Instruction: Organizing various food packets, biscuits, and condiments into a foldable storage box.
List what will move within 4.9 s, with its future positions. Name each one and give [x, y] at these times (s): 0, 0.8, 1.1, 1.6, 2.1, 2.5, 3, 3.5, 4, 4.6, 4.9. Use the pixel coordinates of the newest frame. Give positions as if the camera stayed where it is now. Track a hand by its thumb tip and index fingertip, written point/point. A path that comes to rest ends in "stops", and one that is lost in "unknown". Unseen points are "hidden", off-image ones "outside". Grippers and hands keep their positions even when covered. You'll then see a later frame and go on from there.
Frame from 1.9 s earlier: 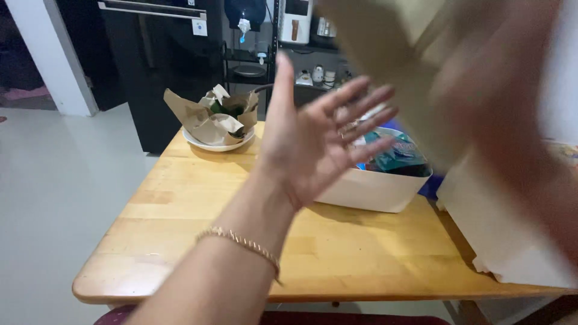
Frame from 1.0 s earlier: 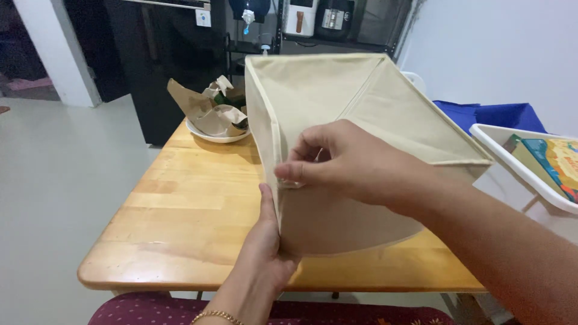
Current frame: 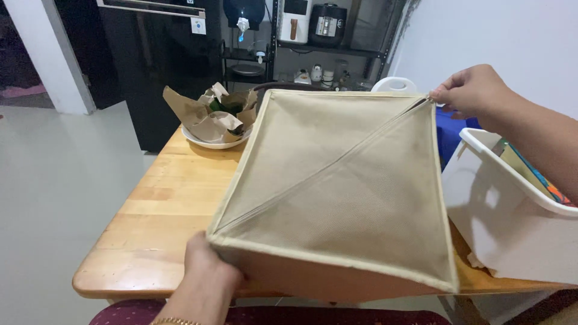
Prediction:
beige foldable fabric storage box: [339, 190] [308, 198] [311, 197] [306, 201] [305, 199] [301, 199] [354, 144] [321, 67] [264, 196] [370, 249] [369, 260]
left hand: [211, 222]/[235, 213] [407, 117]/[393, 119] [416, 97]/[403, 106] [400, 102]/[392, 97] [397, 98]/[400, 103] [353, 136]/[355, 146] [203, 188]/[205, 197] [161, 125]/[195, 125] [199, 137]/[223, 147] [244, 171]/[254, 186] [322, 173]/[282, 151]
right hand: [431, 95]/[435, 100] [409, 95]/[421, 98] [411, 94]/[421, 99] [419, 110]/[406, 96] [408, 102]/[413, 111] [419, 99]/[427, 104] [545, 51]/[551, 53] [507, 105]/[507, 106] [458, 214]/[458, 209] [489, 315]/[491, 272] [468, 276]/[462, 265]

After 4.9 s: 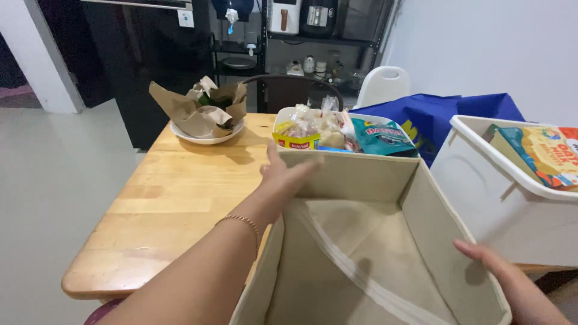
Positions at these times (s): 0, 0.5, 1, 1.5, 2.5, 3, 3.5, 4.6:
beige foldable fabric storage box: [361, 248] [344, 214] [333, 185] [339, 190] [293, 208] [262, 217] [254, 214] [254, 214]
large white plastic bin: [510, 191] [510, 191] [510, 191] [516, 181] [487, 183] [464, 192] [454, 189] [454, 189]
orange Alamii oat and milk biscuit box: [542, 156] [542, 156] [542, 156] [542, 156] [542, 156] [542, 156] [457, 162] [446, 57]
left hand: [310, 164]/[269, 143] [284, 150]/[283, 130] [261, 161]/[254, 153] [251, 182]/[250, 183] [195, 197]/[194, 182] [169, 209]/[166, 189] [222, 194]/[206, 157] [295, 82]/[308, 106]
right hand: [459, 258]/[452, 247] [403, 176]/[395, 185] [396, 179]/[395, 182] [469, 162]/[485, 140] [412, 152]/[419, 148] [361, 160]/[374, 156] [475, 137]/[511, 156] [542, 33]/[515, 34]

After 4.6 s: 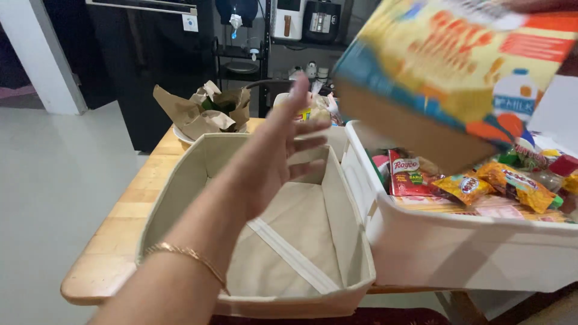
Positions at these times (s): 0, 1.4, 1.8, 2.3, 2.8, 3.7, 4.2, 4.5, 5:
orange Alamii oat and milk biscuit box: [456, 72] [286, 135] [242, 140] [235, 151] [240, 164] [235, 162] stops
small orange snack packet: [517, 185] [517, 185] [517, 185] [517, 185] [517, 185] [508, 177] [504, 143] [408, 127] [357, 143]
left hand: [306, 92]/[318, 114] [264, 132]/[241, 90] [225, 150]/[207, 116] [214, 162]/[204, 124] [235, 171]/[245, 128] [267, 181]/[252, 123] [330, 165]/[314, 120] [388, 128]/[379, 136] [333, 141]/[332, 141]
right hand: [554, 53]/[526, 52] [313, 152]/[313, 95] [335, 155]/[337, 108] [333, 175]/[327, 144] [333, 174]/[329, 160] [478, 178]/[477, 159] [480, 116]/[482, 137] [411, 99]/[396, 111] [376, 123]/[361, 119]

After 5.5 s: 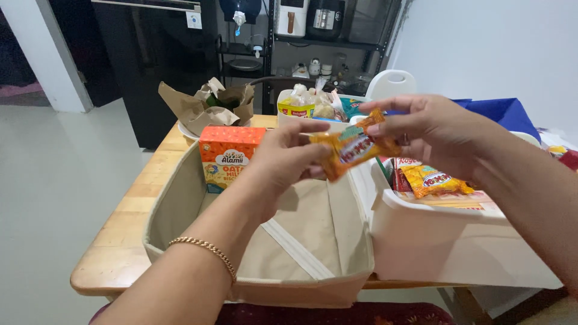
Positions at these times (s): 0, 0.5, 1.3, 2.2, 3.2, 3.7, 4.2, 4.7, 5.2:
small orange snack packet: [356, 146] [323, 140] [281, 166] [269, 182] [277, 186] [278, 192] stops
small orange snack packet: [464, 157] [464, 157] [464, 157] [464, 157] [464, 157] [464, 157] [464, 158] [443, 105] [354, 146]
left hand: [327, 139]/[326, 124] [323, 137]/[318, 126] [290, 198]/[269, 178] [288, 303]/[284, 261] [292, 265]/[267, 238] [289, 263]/[261, 237] [315, 255]/[304, 234] [357, 156]/[347, 151] [335, 135]/[335, 130]
right hand: [370, 129]/[358, 116] [329, 152]/[327, 137] [284, 173]/[298, 170] [268, 197]/[278, 184] [278, 191]/[278, 190] [358, 101]/[354, 92] [465, 170]/[482, 148] [467, 108]/[460, 104] [374, 143]/[364, 134]

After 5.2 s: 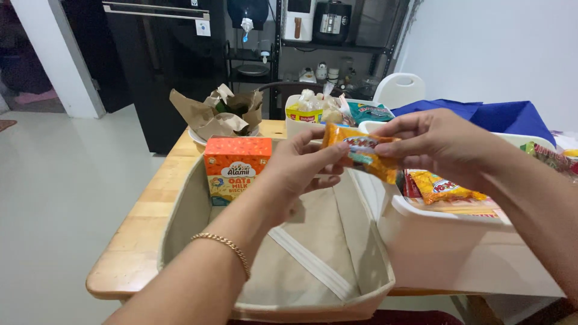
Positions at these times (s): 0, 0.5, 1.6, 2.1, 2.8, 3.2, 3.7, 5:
small orange snack packet: [363, 152] [310, 157] [284, 184] [286, 183] [287, 190] stops
small orange snack packet: [444, 187] [444, 187] [444, 187] [444, 187] [461, 167] [461, 153] [365, 116] [287, 174]
left hand: [344, 140]/[344, 134] [302, 153]/[295, 150] [291, 225]/[276, 204] [289, 187]/[279, 189] [452, 191]/[453, 164] [444, 169]/[428, 148] [366, 122]/[353, 113] [289, 199]/[291, 201]
right hand: [383, 147]/[373, 139] [331, 150]/[325, 151] [294, 191]/[292, 193] [307, 153]/[299, 148] [450, 185]/[443, 167] [460, 162]/[451, 157] [390, 107]/[381, 103] [296, 182]/[297, 179]

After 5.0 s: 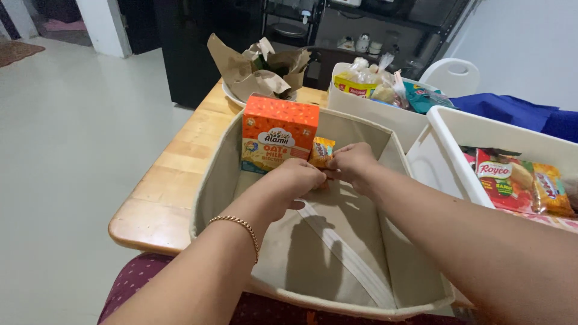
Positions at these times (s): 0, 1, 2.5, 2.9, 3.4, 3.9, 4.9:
small orange snack packet: [551, 190] [546, 186] [350, 108] [328, 144] [319, 140] [324, 145] [324, 145]
red Royco seasoning sachet: [506, 182] [506, 182] [506, 182] [506, 182] [506, 182] [506, 182] [567, 154]
left hand: [323, 181]/[324, 183] outside/[567, 146] [343, 123]/[341, 129] [308, 146]/[326, 157] [304, 149]/[320, 153] [369, 97]/[379, 111] [505, 150]/[493, 162]
right hand: [328, 162]/[330, 159] [550, 175]/[557, 168] [363, 121]/[368, 115] [341, 145]/[343, 141] [323, 145]/[320, 145] [489, 58]/[485, 39] [577, 148]/outside

